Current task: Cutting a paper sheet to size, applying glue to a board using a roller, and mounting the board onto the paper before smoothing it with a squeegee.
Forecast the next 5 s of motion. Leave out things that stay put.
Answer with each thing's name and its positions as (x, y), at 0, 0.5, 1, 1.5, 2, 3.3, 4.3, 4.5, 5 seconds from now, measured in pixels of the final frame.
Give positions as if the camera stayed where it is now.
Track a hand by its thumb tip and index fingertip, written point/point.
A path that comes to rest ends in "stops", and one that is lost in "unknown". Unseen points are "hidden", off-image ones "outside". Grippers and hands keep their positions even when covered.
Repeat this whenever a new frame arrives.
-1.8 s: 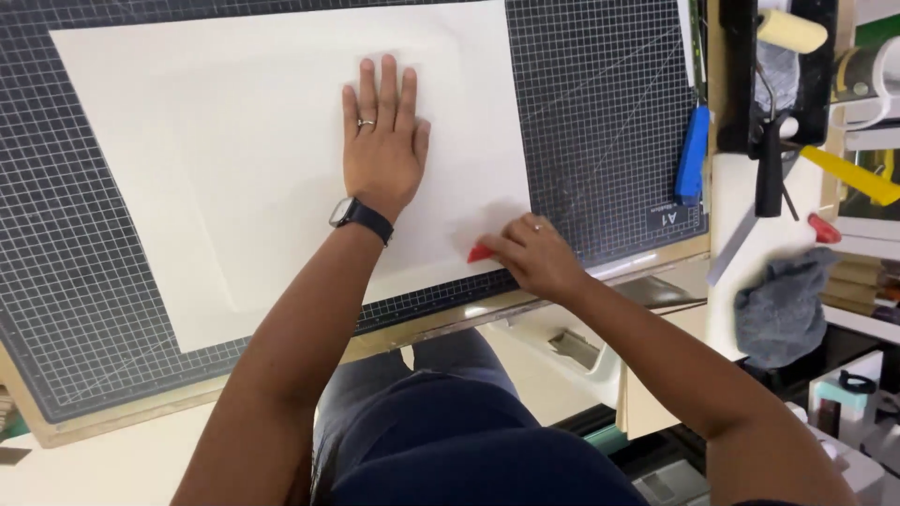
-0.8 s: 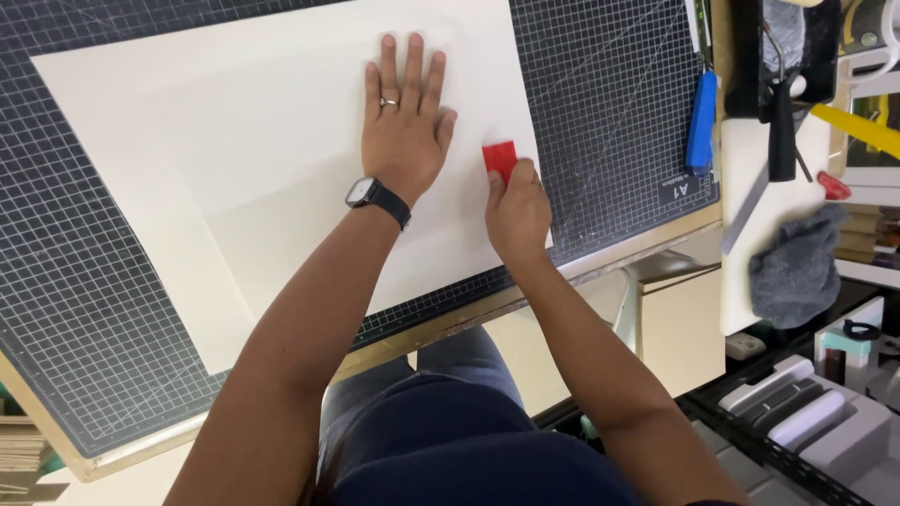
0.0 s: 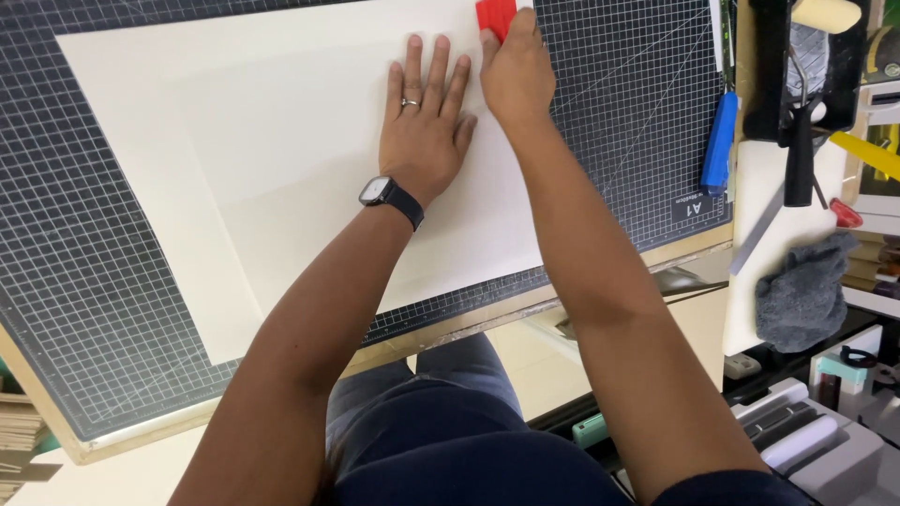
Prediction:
red squeegee: (496, 18) (504, 234) (485, 206) (447, 62) (458, 109) (305, 25) outside (460, 14) (560, 153)
large white paper sheet with mounted board: (323, 166) (323, 166) (323, 166) (323, 166) (323, 166) (323, 166) (323, 166) (338, 193) (323, 107)
left hand: (472, 114)/(466, 57) (469, 107)/(457, 50) (437, 94)/(429, 43) (424, 164)/(371, 113) (305, 161)/(206, 147) (367, 143)/(296, 99) (357, 168)/(287, 127) (346, 204)/(267, 183) (325, 53)/outside
right hand: (488, 34)/(518, 20) (531, 225)/(504, 210) (509, 207)/(479, 185) (464, 73)/(442, 50) (473, 104)/(449, 89) (324, 38)/(295, 1) (332, 15)/outside (439, 50)/outside (540, 179)/(543, 115)

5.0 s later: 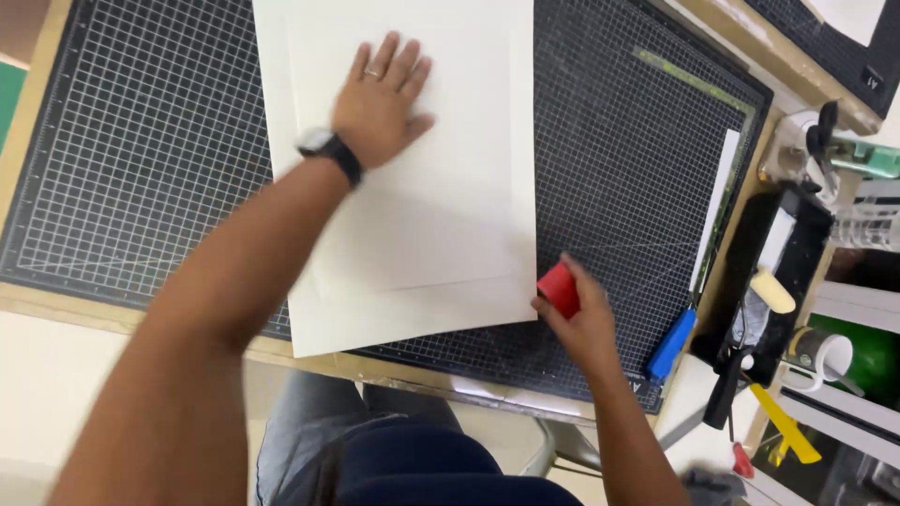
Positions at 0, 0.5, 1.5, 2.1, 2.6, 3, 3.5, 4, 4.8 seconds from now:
red squeegee: (560, 288) (505, 107) (496, 63) (501, 233) (507, 237) (508, 266) (530, 267) (526, 254) (506, 112)
large white paper sheet with mounted board: (405, 155) (406, 173) stops
left hand: (434, 123)/(430, 63) (472, 160)/(463, 112) (465, 157)/(457, 110) (469, 162)/(460, 115) (473, 166)/(463, 118) (477, 168)/(467, 120) (497, 213)/(490, 160) (494, 227)/(489, 174) (488, 228)/(481, 175)
right hand: (536, 299)/(560, 255) (523, 119)/(514, 97) (503, 72)/(500, 48) (517, 241)/(506, 224) (519, 250)/(510, 234) (520, 275)/(511, 258) (528, 279)/(548, 259) (521, 270)/(545, 255) (519, 125)/(518, 105)

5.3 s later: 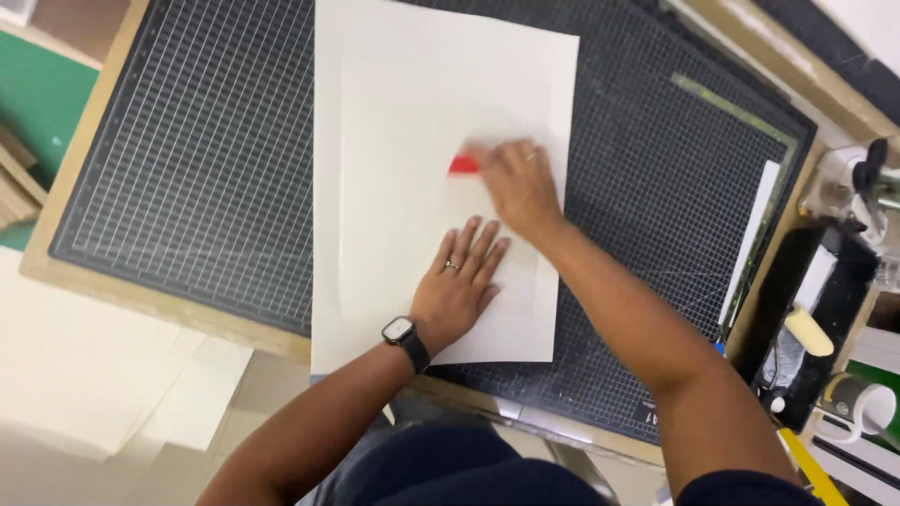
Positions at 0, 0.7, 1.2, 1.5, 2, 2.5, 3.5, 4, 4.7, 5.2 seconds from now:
red squeegee: (465, 163) (503, 81) (392, 50) (424, 58) (420, 25) (354, 223) (513, 174) (413, 271) (417, 285) (430, 261)
large white paper sheet with mounted board: (439, 197) (439, 197) (439, 197) (439, 197) (457, 182) stops
left hand: (501, 286)/(506, 240) (444, 291)/(430, 236) (429, 292)/(425, 246) (442, 277)/(433, 223) (411, 350)/(417, 301) (396, 364)/(399, 316) (373, 350)/(376, 312) (390, 229)/(413, 214) (391, 210)/(401, 215) (395, 207)/(407, 215)
right hand: (495, 159)/(476, 138) (497, 102)/(519, 68) (396, 77)/(413, 35) (422, 84)/(429, 38) (429, 51)/(430, 13) (366, 244)/(352, 216) (502, 191)/(534, 149) (445, 290)/(425, 255) (452, 316)/(437, 274) (450, 290)/(452, 248)

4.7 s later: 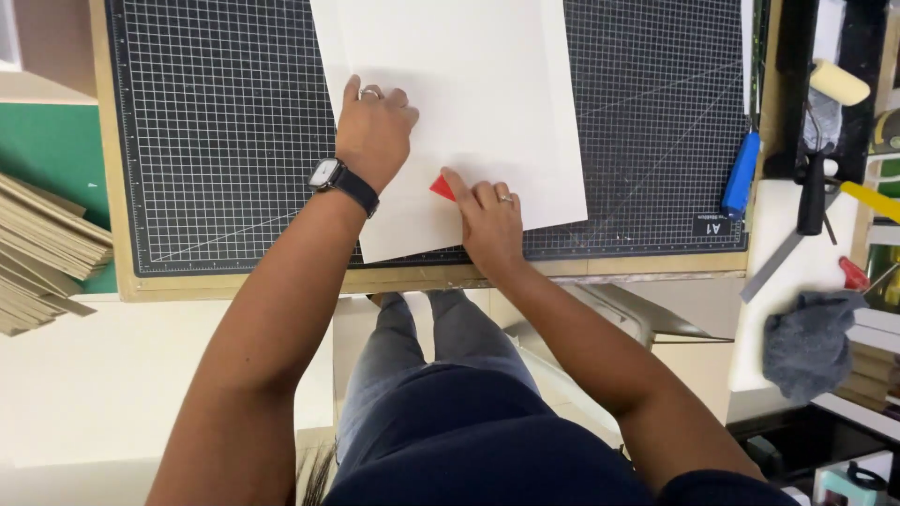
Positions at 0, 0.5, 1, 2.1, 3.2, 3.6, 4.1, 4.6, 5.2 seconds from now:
red squeegee: (444, 187) (451, 164) (498, 134) (454, 135) outside (544, 97) (326, 120) (245, 104) (250, 102)
large white paper sheet with mounted board: (450, 84) (450, 84) (450, 84) (450, 84) (450, 91) (430, 134) (427, 148) stops
left hand: (392, 129)/(404, 133) (395, 124)/(409, 131) (397, 120)/(402, 124) (392, 127)/(411, 112) (479, 204)/(453, 155) (374, 164)/(369, 119) (447, 178)/(408, 139) stops
right hand: (487, 203)/(459, 167) (475, 183)/(462, 139) (496, 174)/(496, 151) (483, 146)/(461, 123) outside (549, 114)/(551, 73) (361, 125)/(335, 105) (285, 101)/(263, 86) (294, 98)/(274, 84)

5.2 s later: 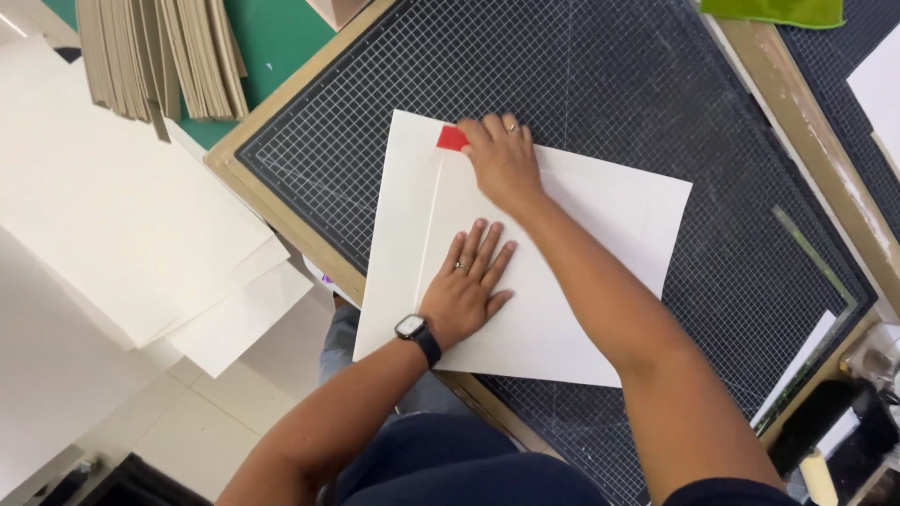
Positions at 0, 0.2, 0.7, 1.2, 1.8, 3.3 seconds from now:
red squeegee: (453, 139) (551, 106) (546, 156) (674, 170) (466, 145) (757, 419)
large white paper sheet with mounted board: (517, 260) (517, 260) (517, 260) (517, 260) (517, 260) (506, 284)
left hand: (512, 295)/(513, 245) (514, 295)/(519, 247) (514, 296)/(520, 248) (516, 297)/(521, 250) (508, 310)/(505, 282) (446, 429)/(469, 406)
right hand: (467, 148)/(464, 128) (547, 125)/(545, 97) (543, 165)/(545, 146) (635, 179)/(655, 151) (459, 168)/(466, 122) (559, 331)/(571, 306)

